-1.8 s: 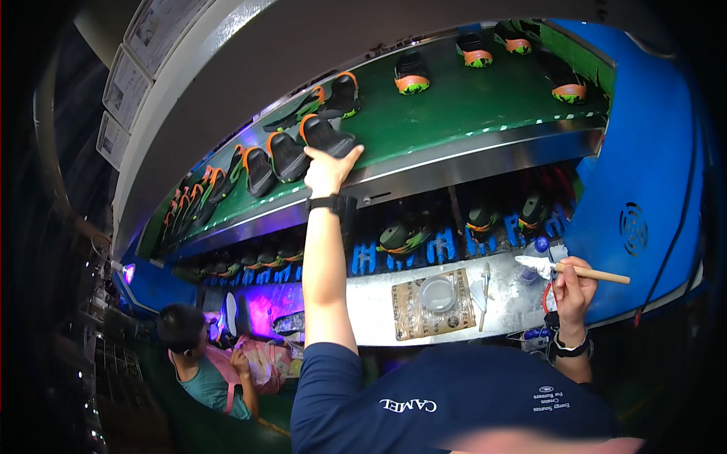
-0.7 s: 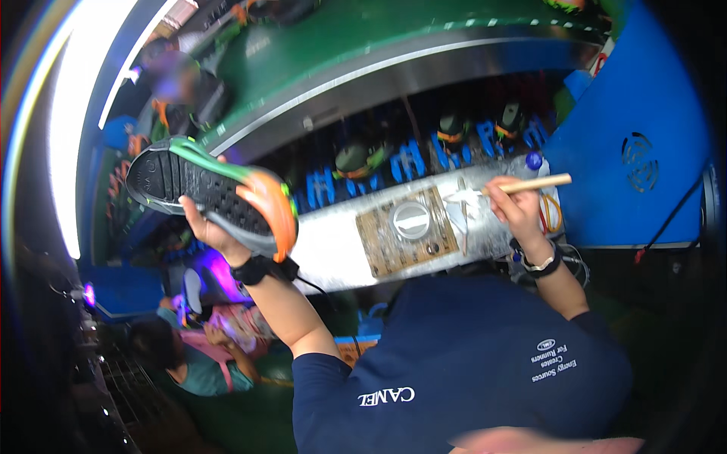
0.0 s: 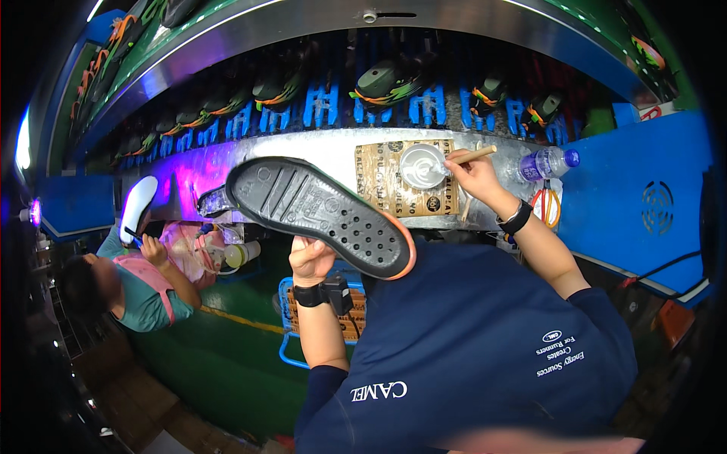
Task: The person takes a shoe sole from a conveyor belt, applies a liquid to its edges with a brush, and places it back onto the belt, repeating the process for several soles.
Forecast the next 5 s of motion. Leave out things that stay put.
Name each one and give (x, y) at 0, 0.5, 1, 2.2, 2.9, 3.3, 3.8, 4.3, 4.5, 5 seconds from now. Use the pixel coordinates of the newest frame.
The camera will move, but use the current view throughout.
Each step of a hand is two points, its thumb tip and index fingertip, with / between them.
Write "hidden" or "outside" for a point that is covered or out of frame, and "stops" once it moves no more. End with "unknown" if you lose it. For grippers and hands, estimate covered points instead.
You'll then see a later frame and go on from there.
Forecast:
wooden-handled brush: (463, 159) (557, 166) (542, 157) (550, 191) (496, 204) (477, 202) (516, 164) (524, 182) (586, 245) (597, 289)
black sole with orange heel: (321, 217) (331, 90) (375, 84) (399, 90) (362, 102) (362, 115) (380, 132) (395, 142) (425, 122) outside
left hand: (320, 242)/(320, 200) (377, 170)/(359, 117) (416, 189)/(404, 136) (429, 171)/(411, 109) (365, 150)/(362, 85) (363, 163)/(364, 94) (376, 193)/(382, 112) (388, 200)/(398, 120) (426, 124)/(426, 74) outside
right hand: (448, 166)/(450, 164) (518, 171)/(514, 164) (505, 152)/(502, 147) (515, 187)/(512, 185) (455, 198)/(452, 192) (436, 191)/(431, 190) (468, 143)/(466, 135) (478, 162)/(474, 155) (570, 228)/(572, 216) (596, 283)/(597, 274)

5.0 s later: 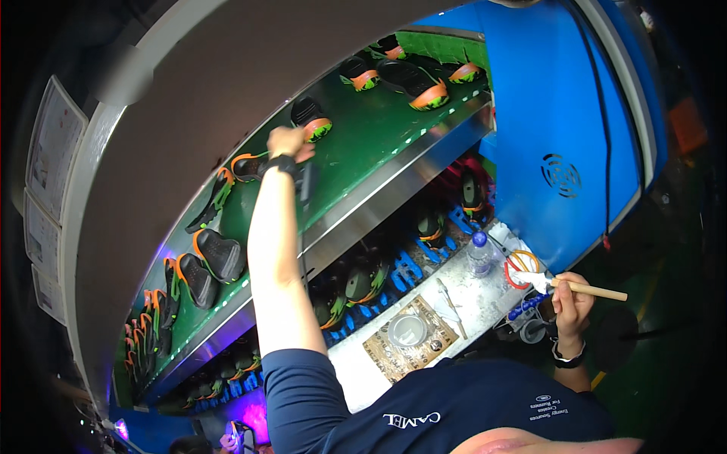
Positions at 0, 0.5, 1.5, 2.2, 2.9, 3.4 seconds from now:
wooden-handled brush: (570, 286) (565, 261) (447, 293) (423, 313) (388, 308) (396, 309)
black sole with orange heel: (251, 166) (267, 226) (329, 377) (344, 387) (357, 399) (353, 395)
left hand: (304, 129)/(303, 138) (266, 177)/(257, 179) (314, 378)/(312, 344) (318, 379)/(333, 369) (335, 370)/(353, 361) (331, 366)/(348, 357)
right hand: (564, 284)/(561, 278) (555, 259)/(552, 256) (431, 308)/(432, 305) (417, 323)/(419, 321) (372, 320)/(368, 318) (383, 324)/(380, 325)

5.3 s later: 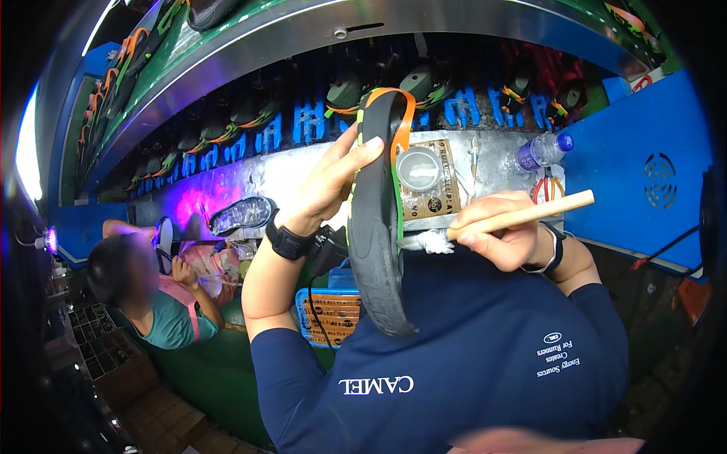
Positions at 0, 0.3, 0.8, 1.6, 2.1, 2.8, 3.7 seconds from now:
wooden-handled brush: (505, 219) (498, 197) (491, 125) (623, 208) (608, 180) (616, 192) (503, 162)
black sole with orange heel: (379, 210) (377, 213) (377, 219) outside outside outside hidden
black sole with orange heel: outside outside outside outside outside outside (335, 225)
left hand: (381, 142)/(380, 123) (385, 146)/(383, 126) (386, 153)/(385, 134) outside outside (252, 11)/(182, 42) (294, 231)/(326, 193)
right hand: (463, 236)/(459, 233) (459, 213)/(455, 212) (456, 133)/(456, 129) (620, 199)/(620, 186) (604, 173)/(601, 161) (612, 186)/(609, 173) (490, 158)/(483, 154)

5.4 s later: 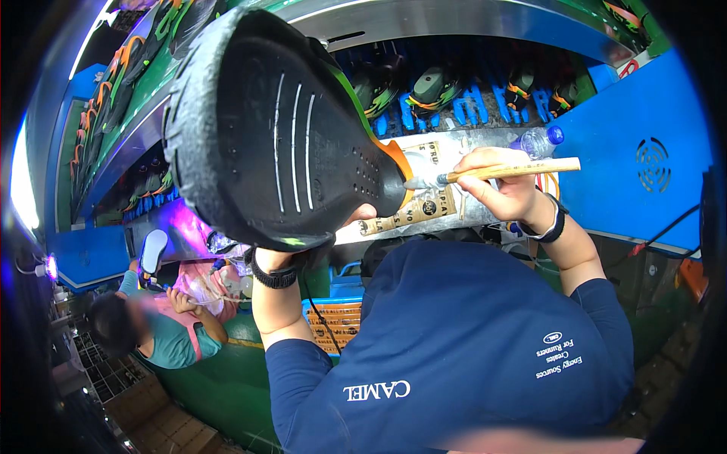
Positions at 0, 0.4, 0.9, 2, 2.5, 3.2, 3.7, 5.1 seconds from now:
wooden-handled brush: (494, 171) (498, 175) (489, 165) (494, 115) (550, 164) (653, 262) hidden (455, 163)
black sole with orange heel: (290, 136) (294, 137) (338, 121) (377, 144) (416, 132) hidden hidden hidden
black sole with orange heel: (195, 25) (195, 25) (195, 25) (195, 25) (195, 25) (195, 25) (209, 7) (282, 192)
left hand: (366, 219)/(356, 183) (360, 214)/(350, 173) (366, 176)/(345, 123) (392, 198)/(377, 137) (414, 175)/(391, 104) outside (227, 27)/(166, 42) (244, 219)/(285, 163)
right hand: (463, 180)/(458, 172) (466, 190)/(459, 183) (455, 172)/(449, 165) (453, 116)/(450, 106) (525, 158)/(523, 151) (645, 265)/(650, 251) unknown

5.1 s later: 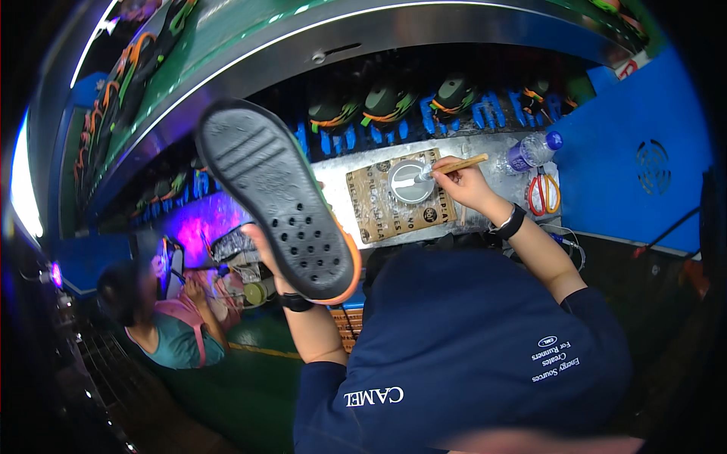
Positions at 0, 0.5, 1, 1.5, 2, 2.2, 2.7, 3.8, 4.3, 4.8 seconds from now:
wooden-handled brush: (449, 169) (448, 176) (477, 179) (469, 185) (472, 200) (471, 182) (461, 175) (454, 140) (463, 110) (623, 227)
black sole with orange heel: (278, 202) (284, 184) (308, 139) (282, 134) (292, 129) (293, 130) (307, 138) (329, 146) (345, 155) (461, 15)
left hand: (240, 229)/(279, 175) (312, 235)/(291, 196) (359, 239)/(335, 193) (349, 230)/(323, 185) (350, 223)/(325, 184) (342, 217)/(317, 171) (325, 191)/(297, 130) (341, 204)/(320, 136) (355, 209)/(333, 137) outside
right hand: (436, 177)/(435, 172) (438, 181)/(438, 179) (448, 190)/(444, 181) (441, 193)/(435, 185) (442, 210)/(437, 202) (443, 190)/(437, 185) (425, 183)/(419, 179) (412, 142)/(407, 135) (416, 111)/(413, 102) (622, 223)/(621, 207)

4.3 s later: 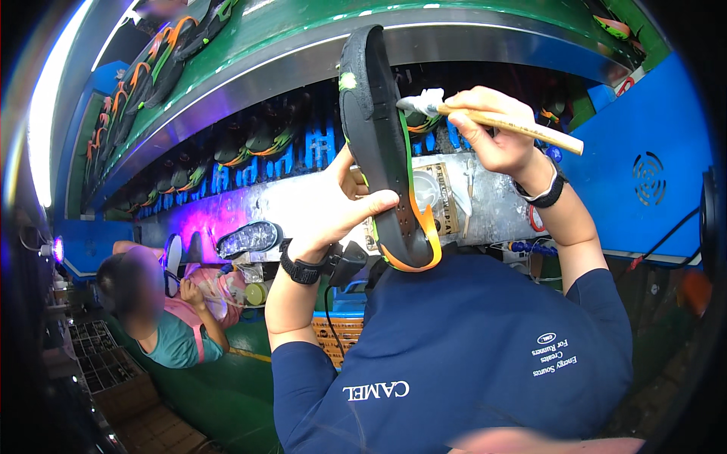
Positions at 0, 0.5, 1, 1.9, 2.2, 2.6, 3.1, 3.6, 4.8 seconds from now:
wooden-handled brush: (494, 120) (622, 228) (617, 244) (607, 208) (593, 234) (502, 195) (453, 184) (460, 186) (426, 173)
black sole with orange heel: (386, 153) (496, 42) (589, 14) (589, 14) (589, 14) hidden hidden hidden hidden
black sole with orange heel and green tread: hidden outside outside outside outside (334, 205) (329, 250) (346, 243) (317, 266)
left hand: (397, 199)/(378, 136) (494, 1)/(520, 19) outside outside outside (301, 139)/(362, 150) (323, 234)/(349, 227) (323, 214)/(351, 209) (317, 210)/(346, 208)
right hand: (456, 118)/(454, 111) (621, 224)/(620, 211) (616, 242)/(614, 233) (604, 207)/(600, 196) (589, 230)/(588, 221) (476, 199)/(474, 194) (440, 190)/(440, 187) (445, 198)/(445, 194) (404, 179)/(399, 171)

